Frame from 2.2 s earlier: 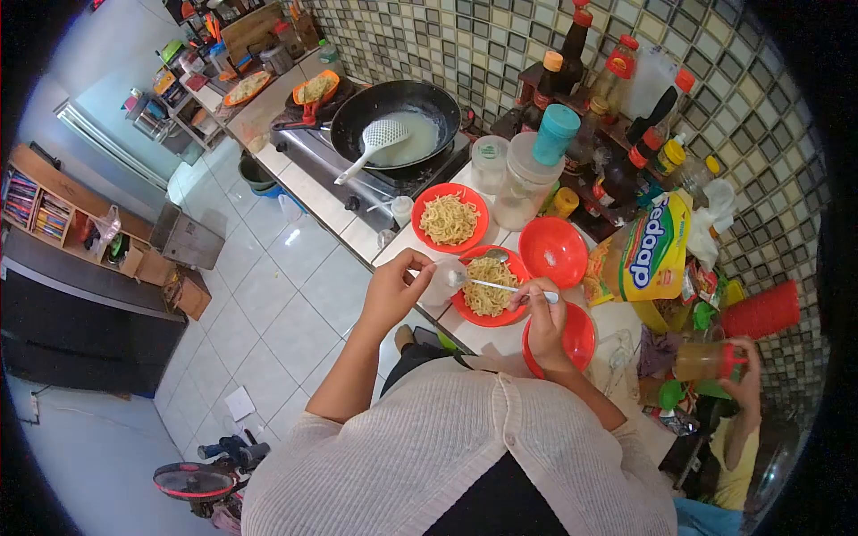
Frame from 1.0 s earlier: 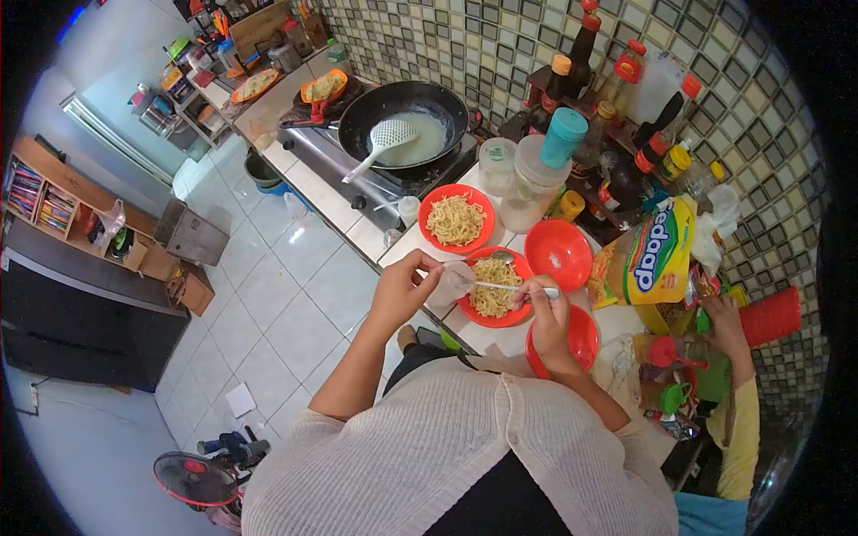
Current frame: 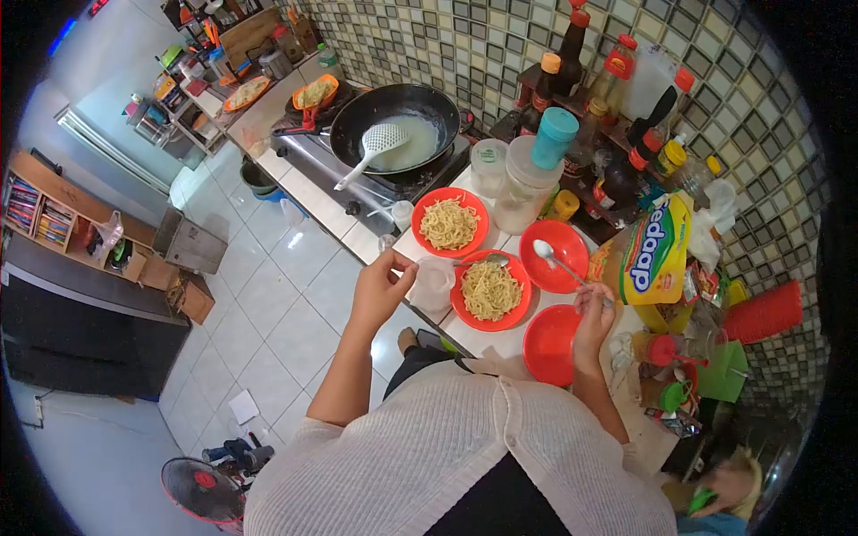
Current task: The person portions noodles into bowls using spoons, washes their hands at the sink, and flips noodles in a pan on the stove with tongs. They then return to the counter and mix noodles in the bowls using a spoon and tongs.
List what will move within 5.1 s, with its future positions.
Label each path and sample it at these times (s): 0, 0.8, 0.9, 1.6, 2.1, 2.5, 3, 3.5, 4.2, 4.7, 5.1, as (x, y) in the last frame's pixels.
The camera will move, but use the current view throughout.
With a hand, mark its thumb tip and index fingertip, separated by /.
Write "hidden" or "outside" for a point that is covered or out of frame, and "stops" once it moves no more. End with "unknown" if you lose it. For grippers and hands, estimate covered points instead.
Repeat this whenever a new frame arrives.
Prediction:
small metal spoon: (570, 272) (574, 273) (573, 274) (574, 277) (571, 276) (569, 272) (566, 276) (565, 276) (560, 272) (545, 264) hidden
clear plastic bag of white seasoning: (430, 283) (441, 300) (441, 299) (446, 293) (443, 290) (441, 294) stops
left hand: (414, 268)/(407, 270) (429, 308)/(424, 303) (429, 308)/(425, 303) (437, 294)/(437, 286) (431, 291)/(428, 273) (429, 285)/(426, 270) (415, 268)/(430, 271) (418, 267)/(430, 271) (421, 272)/(428, 271) (390, 289)/(396, 282) (300, 277)/(307, 267)
right hand: (599, 288)/(589, 289) (578, 302)/(575, 291) (578, 300)/(575, 290) (586, 294)/(580, 291) (582, 293)/(578, 289) (578, 296)/(576, 290) (572, 308)/(568, 295) (571, 311)/(566, 295) (562, 315)/(559, 301) (546, 302)/(550, 286) (434, 226)/(430, 211)

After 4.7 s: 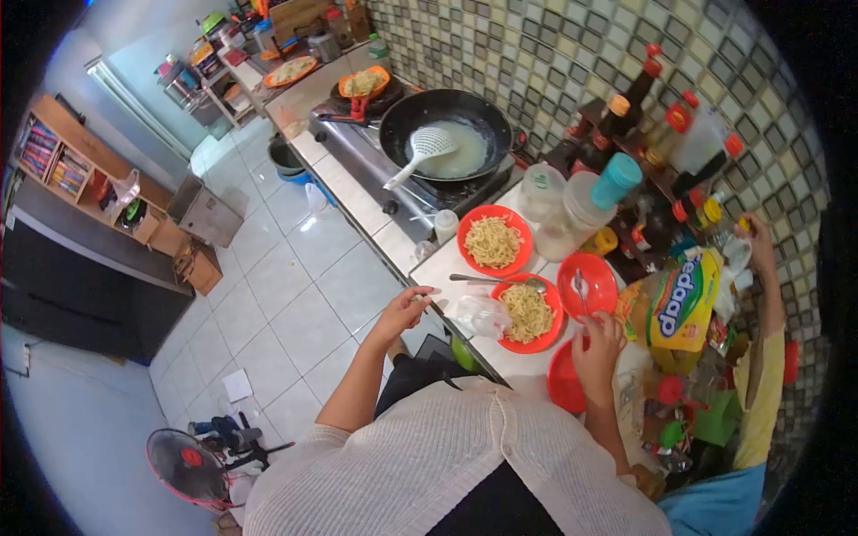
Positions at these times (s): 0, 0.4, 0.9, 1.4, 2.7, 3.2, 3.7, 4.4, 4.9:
chrome faucet handle: hidden hidden hidden hidden hidden (270, 5) (293, 3) hidden hidden
left hand: (430, 299)/(435, 292) (334, 271)/(342, 263) (229, 252)/(234, 248) (208, 205)/(213, 217) (168, 145)/(165, 141) (189, 94)/(188, 92) (221, 47)/(223, 46) (276, 25)/(282, 25) (285, 36)/(287, 32)
right hand: (578, 333)/(585, 318) (497, 248)/(496, 234) (293, 188)/(287, 183) (276, 102)/(282, 98) (216, 75)/(218, 76) (261, 28)/(261, 29) (300, 3)/(305, 6) (269, 22)/(272, 25) (270, 17)/(269, 22)

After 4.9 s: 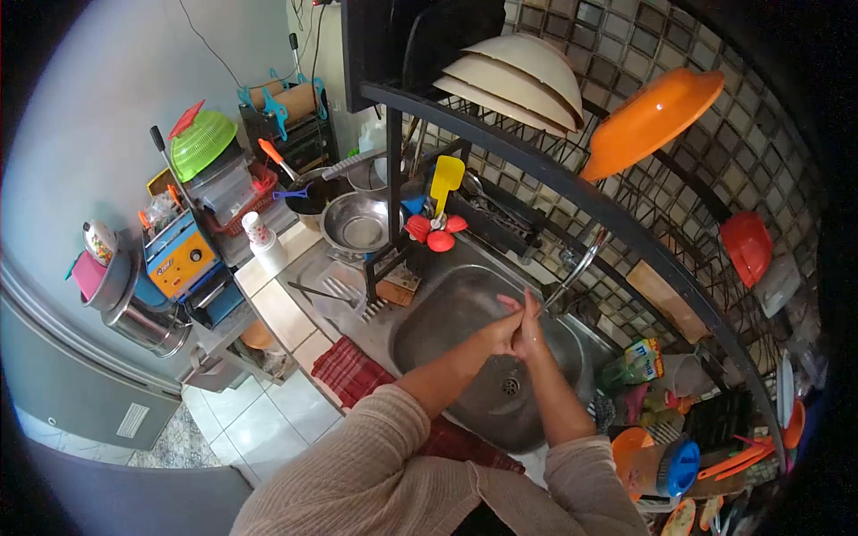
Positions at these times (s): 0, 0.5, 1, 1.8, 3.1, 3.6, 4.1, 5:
left hand: (498, 317)/(500, 302) (512, 326)/(505, 326) (508, 314)/(520, 315) (514, 313)/(528, 316) (504, 308)/(508, 319) (524, 331)/(517, 332) (533, 313)/(534, 324) (421, 344)/(418, 342)
right hand: (525, 292)/(502, 298) (512, 304)/(504, 313) (516, 311)/(501, 323) (496, 323)/(492, 318) (511, 316)/(500, 322) (546, 286)/(542, 288) (574, 262)/(577, 260) (486, 352)/(484, 350)

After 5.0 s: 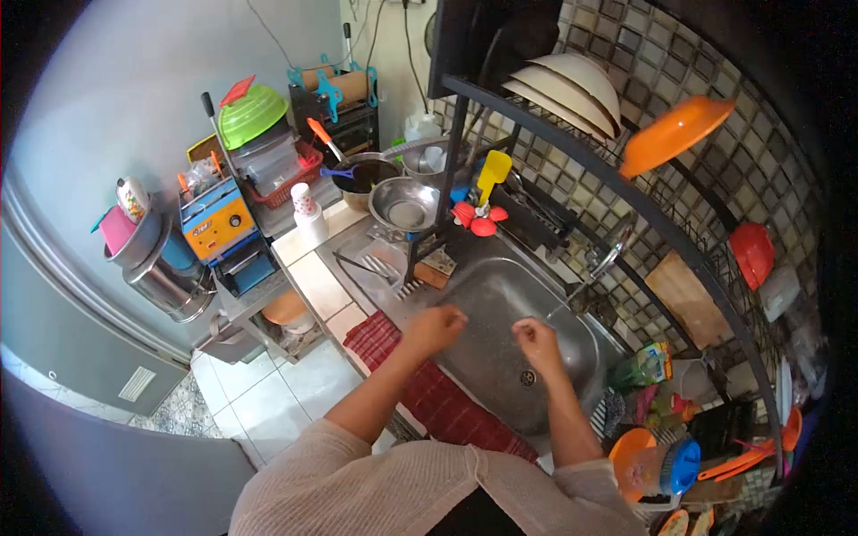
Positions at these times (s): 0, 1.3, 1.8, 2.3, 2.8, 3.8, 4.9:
left hand: (458, 319)/(454, 318) (369, 282)/(366, 285) (359, 302)/(359, 297) (513, 500)/(506, 502) outside outside outside
right hand: (516, 334)/(514, 332) (534, 374)/(534, 372) (520, 448)/(521, 444) outside outside outside (735, 524)/(734, 524)

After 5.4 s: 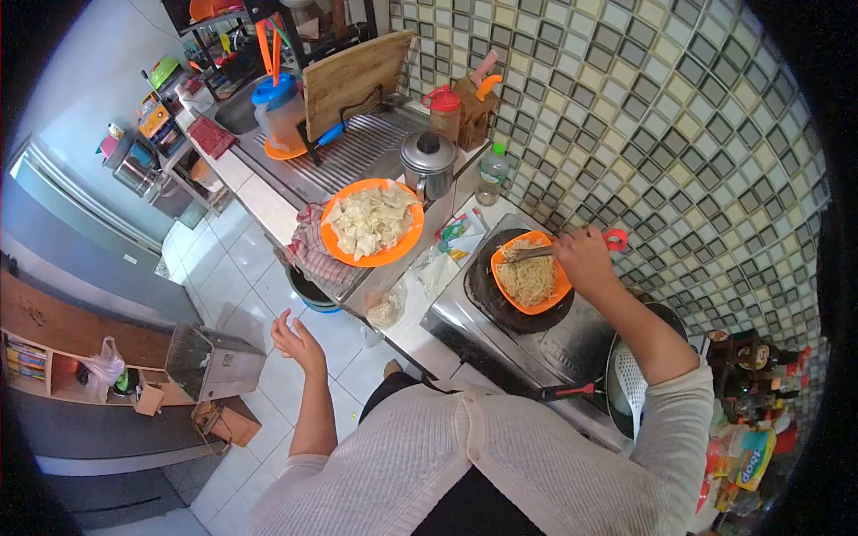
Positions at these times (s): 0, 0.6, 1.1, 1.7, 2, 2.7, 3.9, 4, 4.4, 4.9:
left hand: (296, 321)/(286, 313) (299, 319)/(290, 311) (299, 321)/(290, 314) (300, 320)/(291, 313) (305, 315)/(297, 307) (307, 311)/(299, 304) (310, 316)/(303, 306) (308, 317)/(301, 308) (305, 323)/(298, 313) (311, 316)/(304, 307)

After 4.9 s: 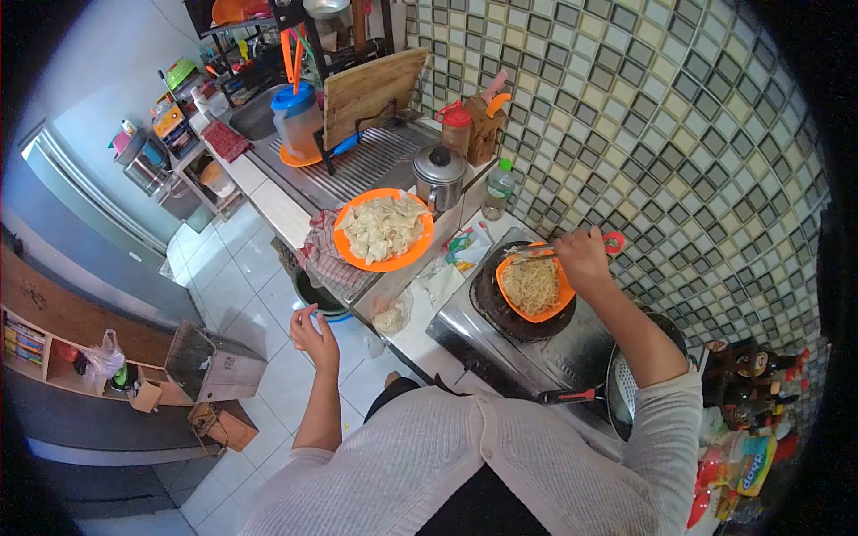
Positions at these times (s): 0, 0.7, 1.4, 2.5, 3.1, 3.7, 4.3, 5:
metal tongs with red handles: (556, 249) (571, 253) (554, 262) (580, 277) (597, 321) (604, 430) (670, 523) (697, 512)
left hand: (321, 317)/(314, 307) (321, 317)/(315, 309) (320, 316)/(313, 308) (334, 309)/(328, 301) (400, 306)/(400, 294) (444, 386)/(450, 379) (588, 513)/(594, 512) (653, 512)/(656, 507)
right hand: (568, 255)/(565, 250) (581, 257)/(579, 258) (565, 267)/(566, 267) (589, 282)/(587, 278) (598, 344)/(602, 338) (604, 449)/(594, 441) (664, 535)/(661, 531) (694, 529)/(695, 523)

